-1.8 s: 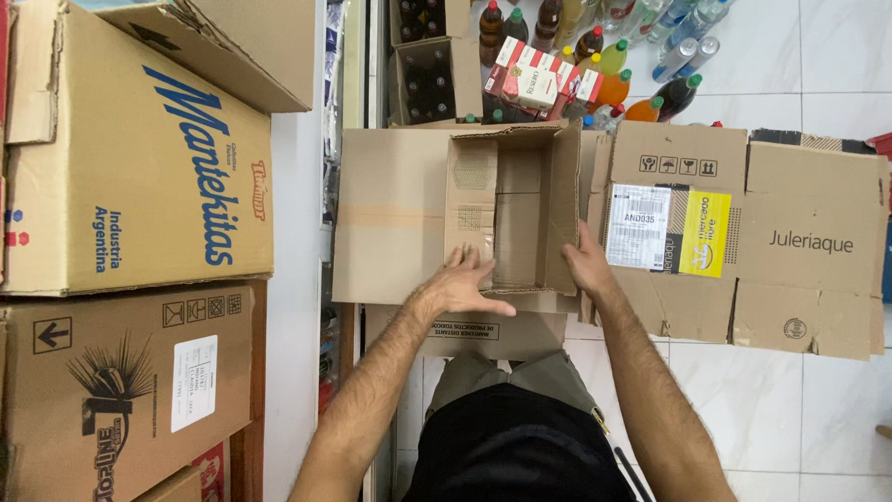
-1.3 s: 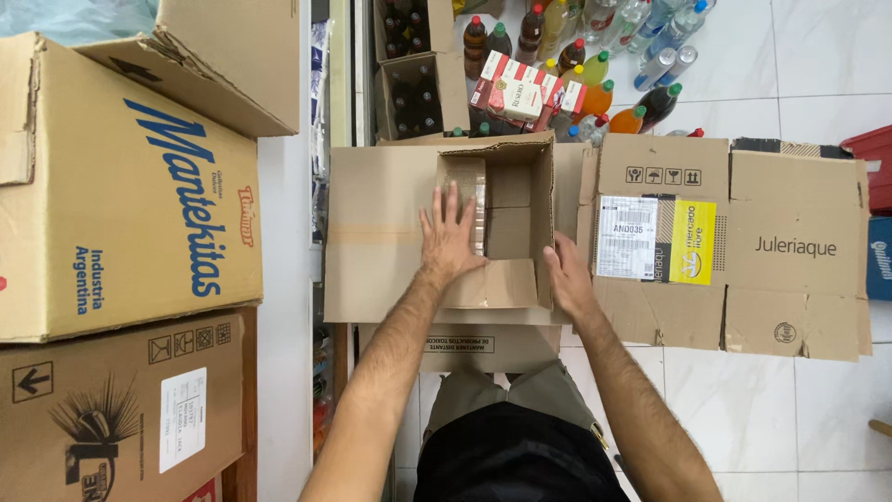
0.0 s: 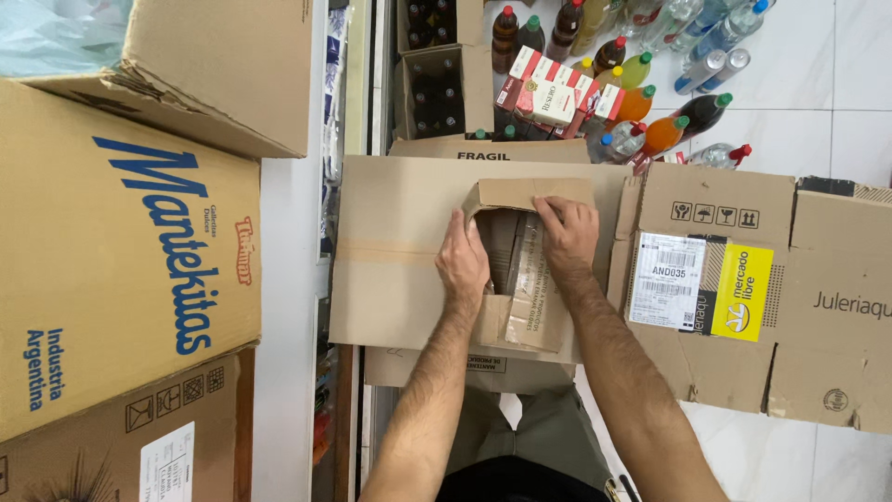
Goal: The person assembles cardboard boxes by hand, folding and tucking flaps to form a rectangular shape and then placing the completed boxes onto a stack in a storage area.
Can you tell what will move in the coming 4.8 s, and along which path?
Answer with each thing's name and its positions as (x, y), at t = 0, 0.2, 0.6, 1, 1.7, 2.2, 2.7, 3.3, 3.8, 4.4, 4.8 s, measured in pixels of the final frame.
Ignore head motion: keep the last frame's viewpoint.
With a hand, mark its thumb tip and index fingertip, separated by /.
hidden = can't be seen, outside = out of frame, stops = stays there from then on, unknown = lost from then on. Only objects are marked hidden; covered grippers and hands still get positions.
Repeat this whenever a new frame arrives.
small taped cardboard box: (527, 265) (525, 264) (519, 269) (509, 273) (456, 416) outside outside outside outside outside outside
left hand: (472, 226)/(460, 211) (461, 218)/(453, 207) (476, 283)/(448, 251) (474, 317)/(447, 286) outside/(427, 496) outside outside outside outside outside outside
right hand: (547, 208)/(534, 199) (533, 225)/(527, 216) (558, 279)/(580, 261) (542, 313)/(566, 283) (512, 436)/(492, 374) outside outside outside outside outside outside

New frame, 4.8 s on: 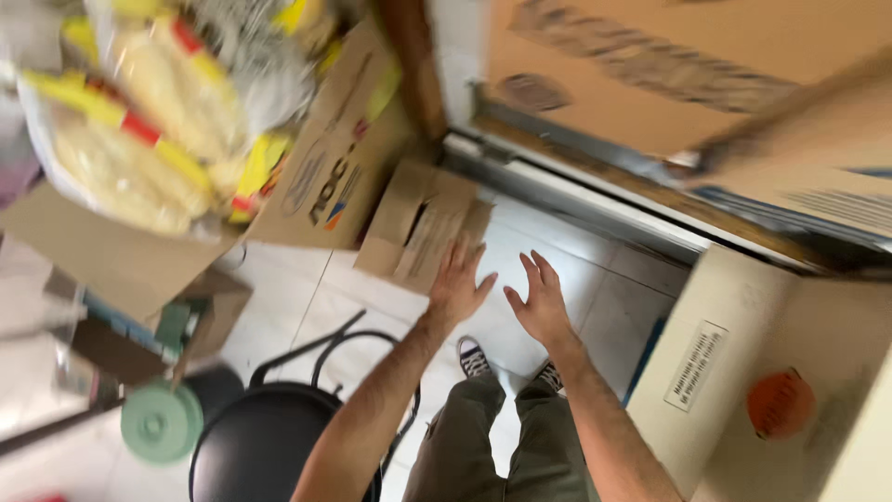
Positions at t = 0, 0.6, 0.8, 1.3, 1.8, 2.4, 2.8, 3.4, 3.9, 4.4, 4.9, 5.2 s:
left hand: (498, 275)/(483, 245) outside outside outside outside outside outside outside outside outside outside outside
right hand: (506, 288)/(521, 255) outside outside outside outside outside outside outside outside outside outside outside

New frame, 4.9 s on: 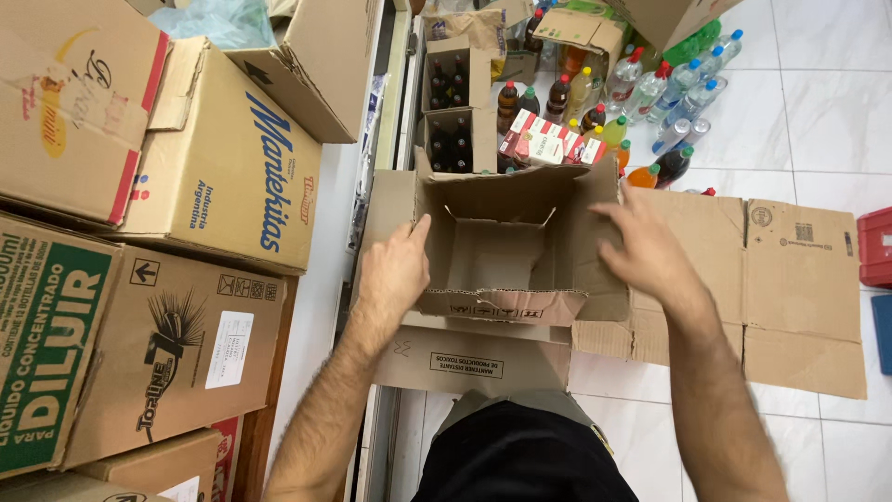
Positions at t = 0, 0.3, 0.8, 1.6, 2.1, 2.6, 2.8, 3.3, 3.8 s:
Juleriaque cardboard box with yellow label: (513, 240) (515, 236) (518, 233) (499, 249) (492, 250) (494, 255) (495, 245) (494, 180) (492, 244)
left hand: (418, 258)/(429, 221) (452, 307)/(432, 229) (493, 321)/(484, 312) (494, 241)/(444, 203) (460, 223)/(452, 224) (432, 221)/(428, 215) (480, 241)/(465, 227) (414, 234)/(393, 199) (433, 261)/(428, 243)
right hand: (604, 250)/(592, 209) (577, 179)/(559, 149) (573, 170)/(553, 143) (509, 175)/(516, 147) (527, 193)/(527, 199) (529, 223)/(535, 229) (517, 243)/(522, 223) (584, 214)/(600, 181) (546, 258)/(548, 231)

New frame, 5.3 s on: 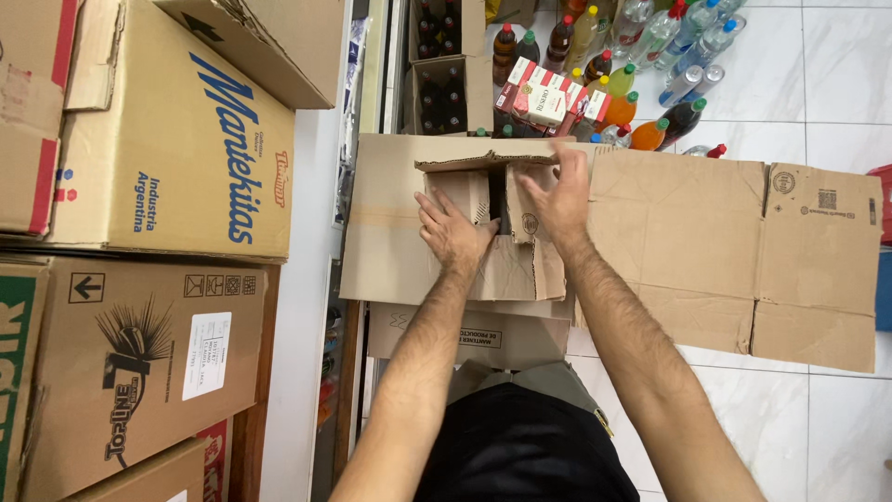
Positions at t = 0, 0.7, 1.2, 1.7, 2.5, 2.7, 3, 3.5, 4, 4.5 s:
Juleriaque cardboard box with yellow label: (495, 226) (497, 237) (494, 239) (498, 238) (493, 244) (487, 244) (491, 246) (479, 317) outside outside
left hand: (502, 224)/(434, 188) (466, 213)/(450, 215) (435, 215)/(446, 231) (446, 214)/(449, 234) (456, 272)/(421, 241) (459, 276)/(422, 254) (450, 310)/(407, 272) (478, 449)/(402, 412) outside outside
right hand: (522, 177)/(551, 140) (525, 221)/(519, 194) (521, 220)/(508, 210) (481, 234)/(478, 212) (502, 279)/(548, 247) (505, 272)/(544, 243) (540, 273)/(549, 235) (551, 326)/(528, 281) (562, 475)/(506, 406) outside

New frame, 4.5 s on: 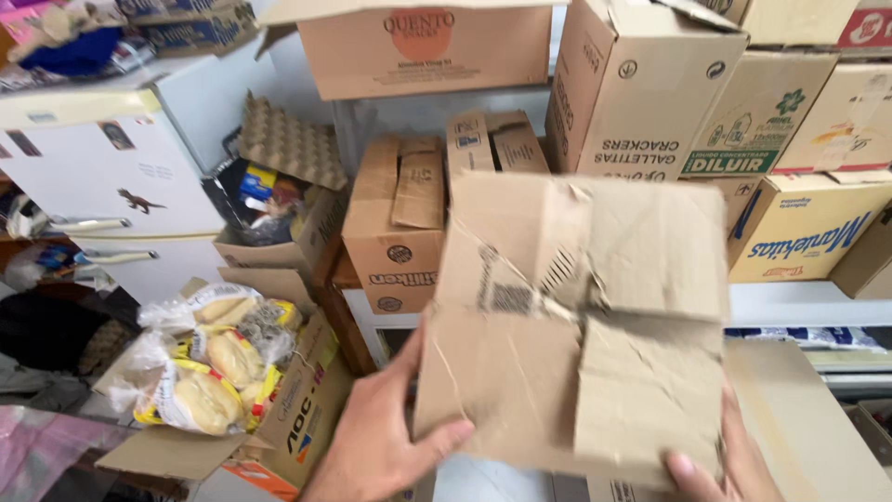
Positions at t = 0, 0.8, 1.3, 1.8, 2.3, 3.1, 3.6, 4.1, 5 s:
Juleriaque cardboard box with yellow label: (578, 321) (474, 139) (491, 112) (493, 111) (493, 111) hidden hidden hidden hidden
left hand: (469, 424)/(434, 306) (421, 103)/(394, 101) (445, 88)/(420, 83) (473, 124)/(432, 79) (657, 321)/(674, 276) outside outside (809, 459)/outside (827, 388)/(800, 380)
right hand: (671, 452)/(697, 353) (528, 87)/(563, 70) (522, 99)/(551, 65) (532, 110)/(550, 71) (676, 285)/(696, 252) outside outside outside outside

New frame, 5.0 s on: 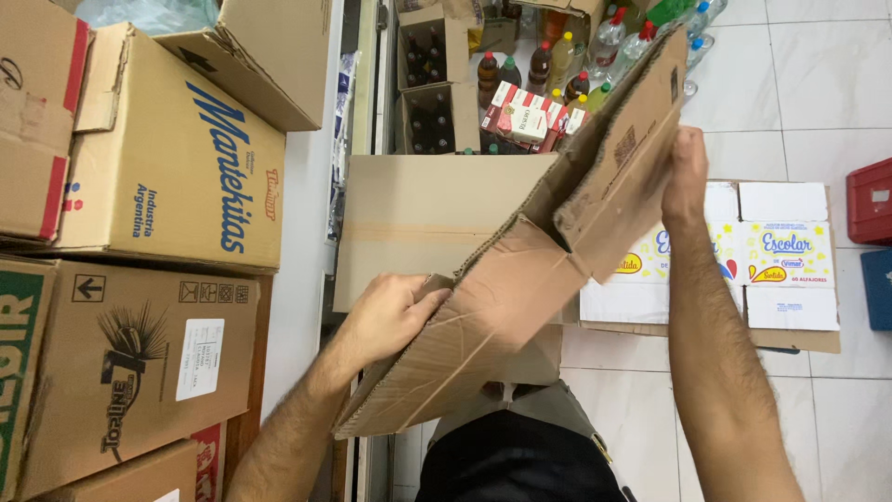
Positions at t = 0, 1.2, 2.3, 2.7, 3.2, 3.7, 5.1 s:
plain brown cardboard box with QR code: (537, 258) (493, 244) (495, 220) (498, 210) (483, 202) (487, 222) (483, 222)
left hand: (444, 294)/(433, 316) (377, 191)/(369, 172) (460, 347)/(441, 291) (467, 240)/(438, 232) (458, 206)/(385, 165) (443, 191)/(399, 169) (409, 200)/(396, 205)
right hand: (686, 128)/(667, 136) (630, 281)/(608, 221) (589, 150)/(577, 127) (580, 140)/(564, 124) (521, 164)/(596, 112) (570, 166)/(566, 167) (549, 186)/(582, 166)

